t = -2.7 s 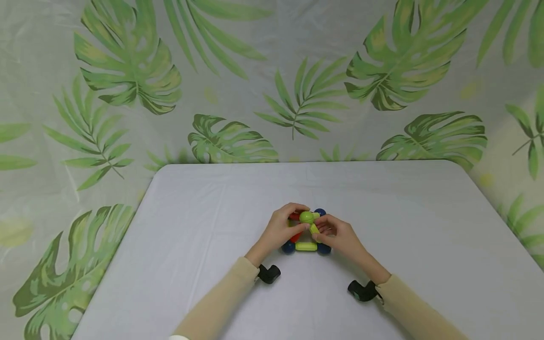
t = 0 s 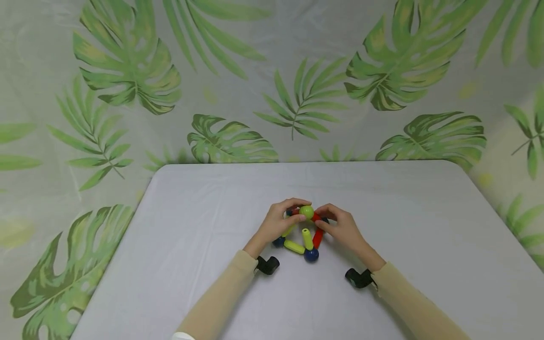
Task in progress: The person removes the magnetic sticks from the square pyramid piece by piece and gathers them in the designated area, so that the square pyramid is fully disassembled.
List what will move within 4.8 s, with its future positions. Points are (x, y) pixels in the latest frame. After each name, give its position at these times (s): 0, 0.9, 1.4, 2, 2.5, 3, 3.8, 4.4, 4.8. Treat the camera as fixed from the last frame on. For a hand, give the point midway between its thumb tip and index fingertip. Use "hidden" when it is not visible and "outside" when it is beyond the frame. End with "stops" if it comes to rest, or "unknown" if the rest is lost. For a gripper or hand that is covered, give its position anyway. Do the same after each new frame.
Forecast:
green magnetic ball: (306, 212) (307, 214) (309, 213) (308, 216) (306, 209) (292, 200) (283, 186) (287, 180) (286, 181)
blue magnetic ball: (279, 242) hidden hidden hidden hidden (285, 219) stops
blue magnetic ball: (311, 255) (284, 245) (285, 245) (285, 251) stops
blue magnetic ball: (324, 221) (318, 245) (319, 249) (321, 254) stops
blue magnetic ball: (291, 212) (315, 212) (320, 215) stops
yellow magnetic stick: (288, 230) (293, 214) stops
yellow magnetic stick: (308, 239) (289, 234) (291, 234) stops
red magnetic stick: (296, 211) hidden hidden hidden (312, 220) stops
red magnetic stick: (316, 217) (312, 227) (315, 231) (315, 241) stops
yellow magnetic stick: (294, 247) hidden hidden hidden hidden (285, 234) stops
red magnetic stick: (318, 238) (301, 244) (302, 247) (303, 252) stops
yellow magnetic stick: hidden hidden (319, 224) (321, 235) stops
left hand: (311, 210) (311, 213) (313, 213) (312, 215) (309, 208) (295, 198) (287, 184) (291, 178) (286, 177)
right hand: (318, 217) (316, 229) (318, 233) (317, 215) (316, 219) (320, 215) stops

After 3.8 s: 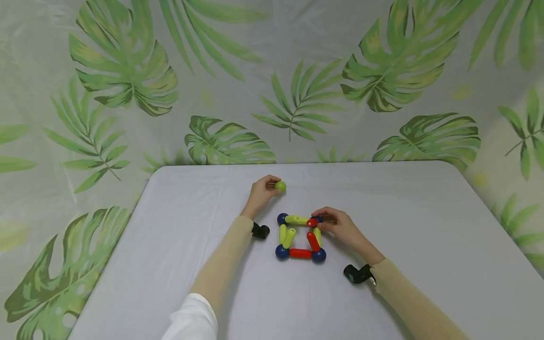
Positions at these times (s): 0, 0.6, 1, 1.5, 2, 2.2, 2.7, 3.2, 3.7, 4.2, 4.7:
yellow magnetic stick: (291, 219) (291, 219) (291, 219) (291, 219) (292, 219) (291, 218) (285, 212) (252, 195) (242, 190) stops
left hand: (284, 185) (288, 179) (283, 177) (293, 210) (297, 219) (297, 219) (292, 211) (258, 195) (248, 188) (248, 188) (271, 205)

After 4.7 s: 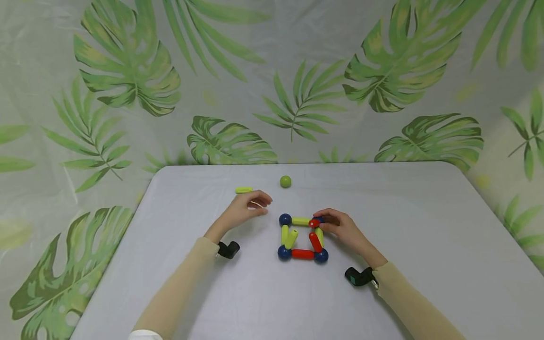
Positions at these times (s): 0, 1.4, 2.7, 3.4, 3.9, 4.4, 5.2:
yellow magnetic stick: (292, 239) (266, 212) (244, 196) stops
red magnetic stick: (314, 224) (314, 224) (314, 224) (314, 224) (314, 224) (307, 219) (245, 201)
left hand: (273, 205) (268, 211) (242, 194) (294, 216) (318, 225) (303, 220) (245, 201)

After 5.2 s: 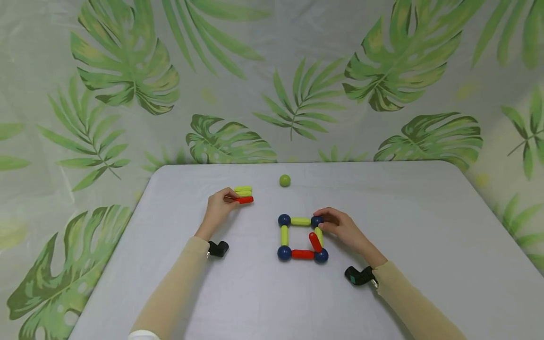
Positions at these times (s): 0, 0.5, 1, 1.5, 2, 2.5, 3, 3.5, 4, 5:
blue magnetic ball: (284, 220) (284, 220) (284, 220) (284, 220) (284, 220) (284, 220) (284, 220) (284, 220) (284, 220) (278, 191)
red magnetic stick: (315, 242) (315, 242) (315, 242) (315, 242) (308, 241) (266, 217) (240, 205) stops
left hand: (244, 200) (240, 197) (275, 209) (317, 239) (307, 243) (266, 215) (242, 205) (242, 203) (284, 219) (284, 192)

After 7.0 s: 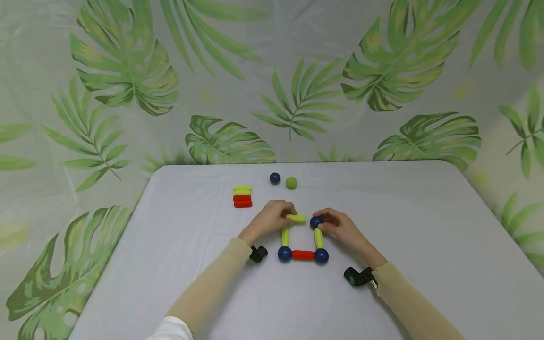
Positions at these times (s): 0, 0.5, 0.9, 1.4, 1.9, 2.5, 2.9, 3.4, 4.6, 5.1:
blue magnetic ball: (285, 254) (285, 254) (285, 254) (285, 254) (285, 254) (285, 254) (285, 254) (285, 254) (281, 208) (279, 190)
yellow magnetic stick: (296, 218) (254, 210) (242, 209) stops
yellow magnetic stick: (285, 237) (285, 237) (285, 237) (285, 237) (284, 237) (262, 218) (244, 215) stops
left hand: (298, 218) (257, 210) (244, 209) (283, 224) (290, 233) (262, 217) (243, 215) (254, 215) (289, 208) (287, 189)

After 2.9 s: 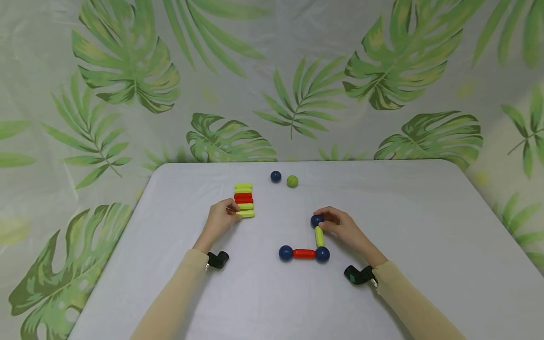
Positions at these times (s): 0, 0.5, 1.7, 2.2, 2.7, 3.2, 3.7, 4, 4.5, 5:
blue magnetic ball: (286, 253) (286, 253) (282, 207) (280, 189) stops
blue magnetic ball: (322, 254) (322, 254) (322, 254) (322, 254) (322, 254) (322, 254) (322, 254) (322, 254) (319, 256) (295, 241)
red magnetic stick: (303, 253) (303, 253) (303, 253) (303, 253) (303, 253) (304, 256) (279, 233) (249, 217) stops
left hand: (244, 214) (255, 213) (290, 206) (288, 188) (301, 215) (312, 255) (283, 234) (255, 217) (250, 216) (299, 239)

